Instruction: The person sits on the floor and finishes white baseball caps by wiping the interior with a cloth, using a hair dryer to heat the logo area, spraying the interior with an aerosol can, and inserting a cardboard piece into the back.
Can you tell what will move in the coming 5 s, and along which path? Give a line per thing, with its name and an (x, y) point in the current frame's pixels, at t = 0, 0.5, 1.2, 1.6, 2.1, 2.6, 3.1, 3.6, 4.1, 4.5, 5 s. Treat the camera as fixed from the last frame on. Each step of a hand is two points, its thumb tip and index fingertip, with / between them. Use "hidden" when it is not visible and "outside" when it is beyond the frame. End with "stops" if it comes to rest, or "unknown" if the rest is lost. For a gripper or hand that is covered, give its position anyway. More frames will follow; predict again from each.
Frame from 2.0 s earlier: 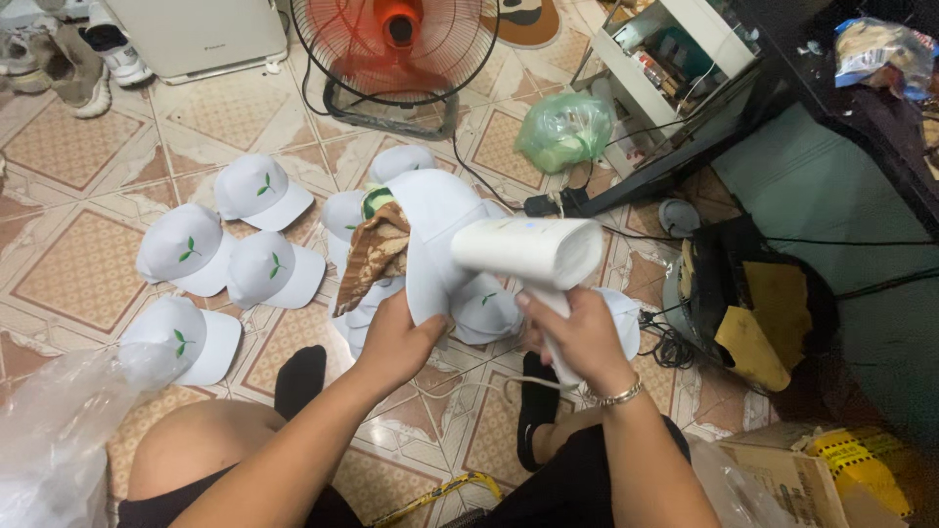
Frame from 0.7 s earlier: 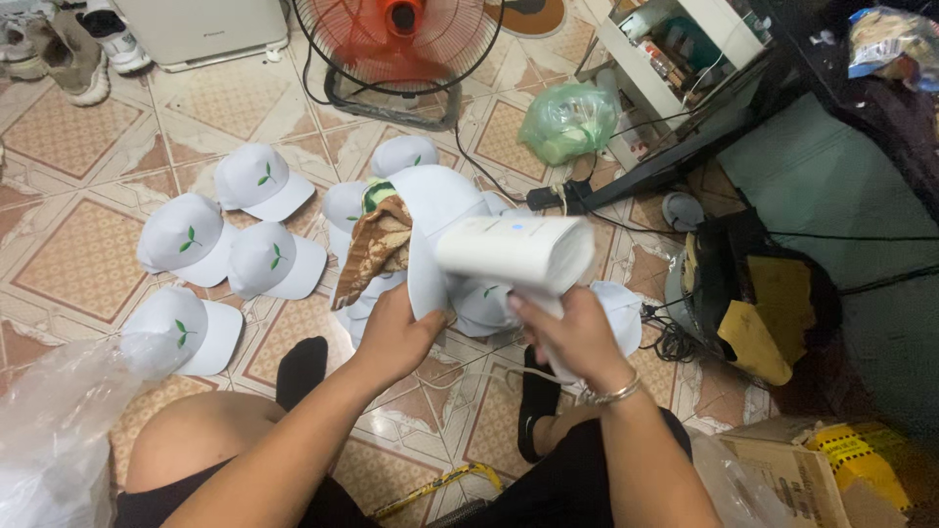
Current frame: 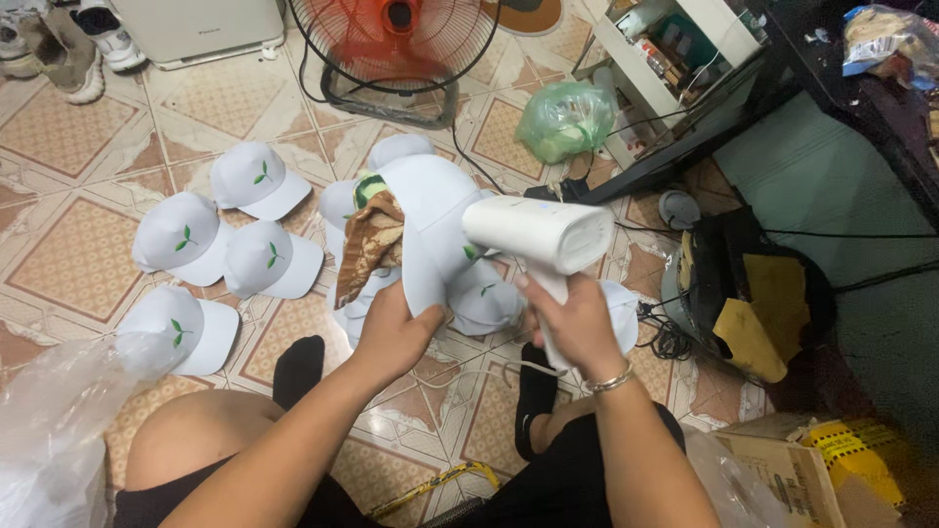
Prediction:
white baseball cap with green sprout logo: (436, 224) (433, 228) (416, 222) (410, 222) (412, 198) (421, 199) (416, 201) (415, 207) (418, 207) (421, 213) (410, 205)
white handheld dryer / steamer: (540, 242) (531, 239) (508, 252) (505, 249) (569, 227) (550, 227) (535, 237) (525, 249) (538, 234) (563, 221) (545, 231)
stuffing bundle of brown cloth, yellow cloth and green plush: (371, 236) (373, 239) (363, 241) (354, 244) (335, 223) (340, 216) (334, 216) (335, 226) (335, 228) (338, 216) (328, 208)
left hand: (438, 309)/(435, 293) (443, 310)/(441, 289) (437, 304)/(436, 287) (433, 301)/(432, 283) (395, 258)/(399, 221) (409, 272)/(412, 225) (408, 276)/(412, 227) (407, 278)/(409, 230) (400, 280)/(407, 234) (399, 285)/(405, 232) (377, 280)/(394, 229)
right hand: (519, 282)/(525, 277) (511, 280)/(514, 281) (501, 295)/(508, 285) (499, 294)/(506, 288) (543, 266)/(543, 266) (520, 271)/(521, 279) (514, 280)/(519, 270) (508, 290)/(513, 279) (522, 282)/(522, 276) (540, 265)/(543, 261) (524, 275)/(523, 273)

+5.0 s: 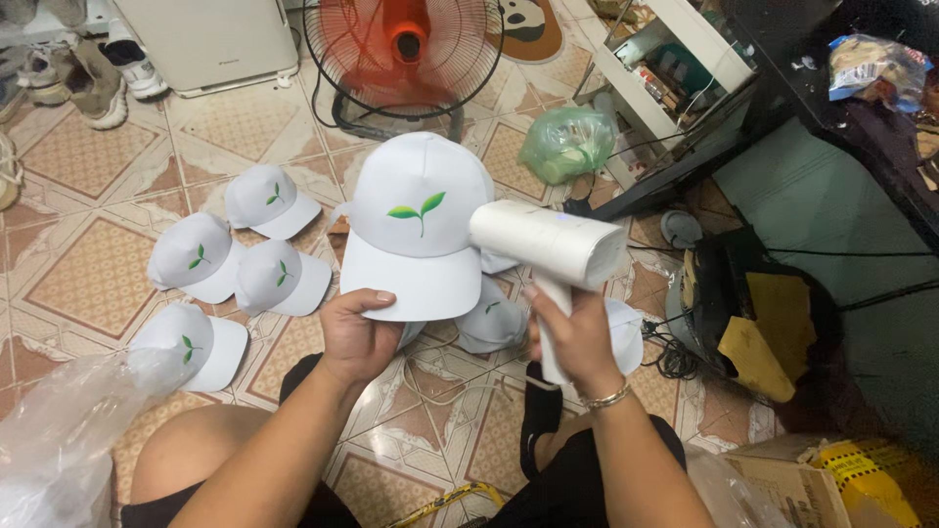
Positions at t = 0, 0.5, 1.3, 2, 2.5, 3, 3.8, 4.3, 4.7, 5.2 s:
white baseball cap with green sprout logo: (417, 226) (412, 228) (413, 230) (413, 233) (409, 225) (407, 237) (346, 232) (358, 267) (395, 269) (479, 290)
white handheld dryer / steamer: (547, 251) (531, 262) (533, 260) (526, 266) (578, 246) (531, 261) (479, 324) (444, 451) (433, 450) (433, 450)
stuffing bundle of brown cloth, yellow cloth and green plush: (339, 229) (335, 232) (336, 230) (334, 245) (333, 245) (326, 269) (255, 268) (268, 304) (304, 295) (427, 311)
left hand: (385, 298)/(401, 249) (381, 299)/(398, 251) (380, 300)/(397, 251) (388, 300)/(400, 250) (375, 289)/(390, 247) (412, 305)/(405, 262) (336, 279)/(338, 263) (347, 303)/(363, 283) (380, 302)/(390, 285) (485, 355)/(475, 299)
right hand: (527, 293)/(526, 292) (520, 301)/(522, 296) (523, 299)/(525, 290) (515, 307)/(520, 289) (555, 284)/(557, 277) (510, 303)/(512, 304) (494, 351)/(498, 347) (468, 467)/(465, 448) (412, 448)/(422, 432) (511, 283)/(516, 279)

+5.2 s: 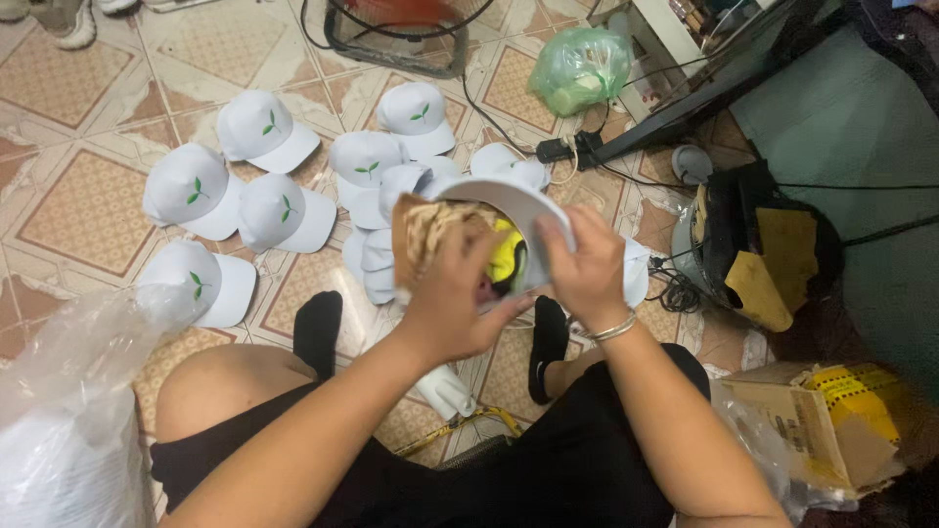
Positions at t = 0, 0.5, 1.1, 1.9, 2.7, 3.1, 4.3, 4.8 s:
white baseball cap with green sprout logo: (506, 227) (556, 238) (570, 240) (543, 273) (625, 173) (507, 192) (513, 208) (500, 206)
stuffing bundle of brown cloth, yellow cloth and green plush: (458, 246) (499, 259) (504, 252) (461, 261) (438, 321) (472, 321) stops
left hand: (513, 293)/(501, 237) (506, 311)/(545, 241) (500, 284)/(516, 266) (423, 234)/(427, 219) (449, 287)/(431, 262) (447, 231)/(482, 216) (441, 211)/(475, 203) (440, 204)/(474, 188)
right hand: (541, 220)/(546, 216) (584, 229)/(576, 229) (596, 231)/(601, 229) (535, 266)/(541, 257) (657, 233)/(659, 229) (539, 286)/(529, 272) (617, 191)/(557, 162) (602, 201)/(537, 187)

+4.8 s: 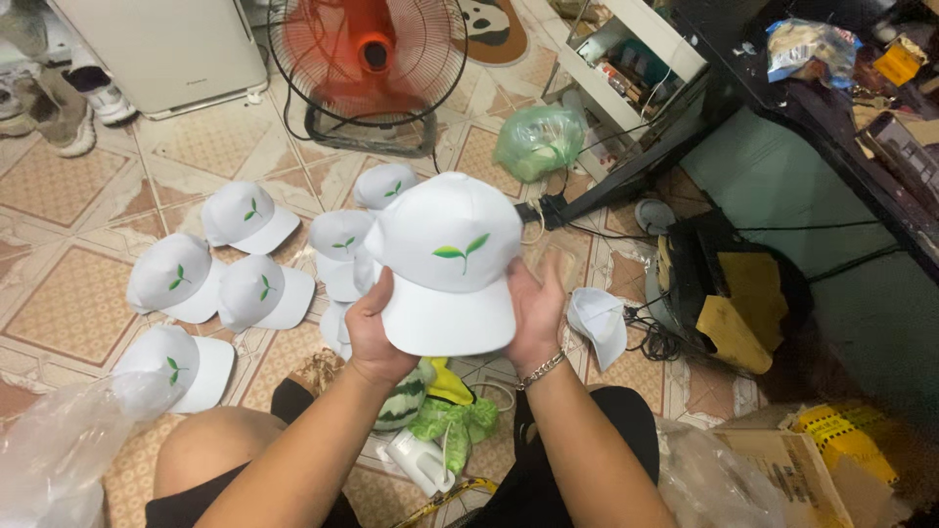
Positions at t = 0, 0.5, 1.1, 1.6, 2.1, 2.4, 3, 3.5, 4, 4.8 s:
white baseball cap with green sprout logo: (448, 264) (379, 242) (402, 266) (421, 261) (410, 303) (328, 370) (317, 501) (137, 512) outside outside
silver aerosol can: hidden (626, 402) (626, 402) (626, 402) (611, 440) (637, 438) outside outside outside outside
left hand: (385, 270)/(421, 250) (322, 275)/(356, 225) (360, 272)/(380, 238) (383, 271)/(398, 231) (319, 291)/(368, 262) (186, 399)/(273, 323) outside/(263, 514) outside/(129, 519) outside outside
right hand: (545, 250)/(485, 241) (740, 366)/(741, 359) (585, 495)/(593, 480) (593, 448)/(638, 437) (583, 423)/(634, 427) (635, 426)/(676, 404) (532, 446)/(551, 379) (468, 463)/(511, 366) outside outside

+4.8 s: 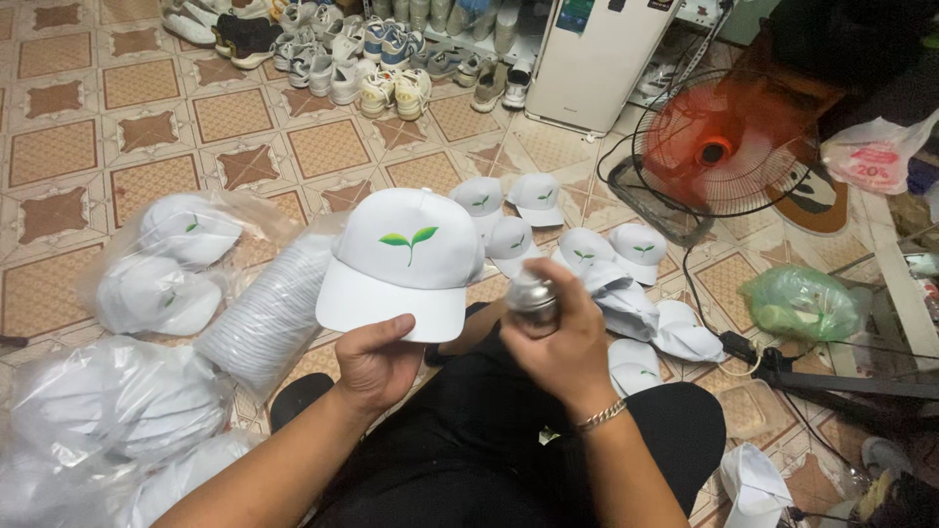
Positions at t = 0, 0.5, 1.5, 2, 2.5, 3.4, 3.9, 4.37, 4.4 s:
white baseball cap with green sprout logo: (401, 264) (408, 265) (368, 198) (450, 253) (441, 275) (441, 284) (449, 274) (462, 290) (463, 290)
silver aerosol can: (533, 305) (525, 289) (587, 362) (538, 401) (529, 373) (527, 323) (599, 395) (560, 406) (560, 401)
left hand: (407, 321)/(411, 266) (427, 347)/(436, 303) (393, 282)/(414, 232) (421, 342)/(448, 336) (425, 361)/(446, 356) (427, 372)/(446, 359) (425, 360)/(444, 351) (437, 372)/(459, 359) (439, 372)/(461, 361)
right hand: (503, 320)/(530, 268) (499, 312)/(522, 251) (573, 310)/(641, 257) (505, 359)/(540, 295) (487, 320)/(517, 257) (500, 319)/(521, 261) (633, 327)/(707, 292) (524, 363)/(555, 297) (518, 356)/(547, 290)

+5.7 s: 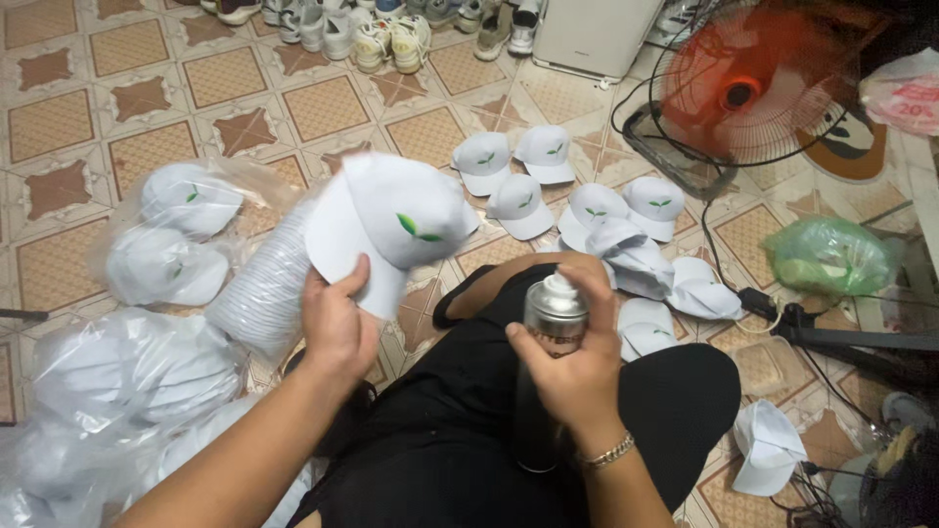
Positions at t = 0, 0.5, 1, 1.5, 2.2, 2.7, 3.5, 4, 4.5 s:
white baseball cap with green sprout logo: (387, 227) (404, 270) (402, 263) (393, 255) (434, 231) (575, 363) (601, 432) (594, 428) (601, 425)
silver aerosol can: (547, 367) (525, 312) (462, 334) (524, 291) (865, 506) outside outside stops
left hand: (359, 252)/(348, 227) (362, 281)/(393, 249) (359, 287)/(386, 250) (340, 294)/(365, 249) (383, 264)/(403, 210) (541, 479)/(593, 439) (573, 387)/(587, 341) (542, 384)/(570, 365) (570, 445)/(548, 376)
right hand: (513, 328)/(566, 270) (482, 319)/(524, 265) (438, 337)/(461, 277) (488, 303)/(527, 247) (886, 480)/outside outside (644, 437)/(681, 414) (637, 469)/(675, 439) (631, 467)/(694, 445)

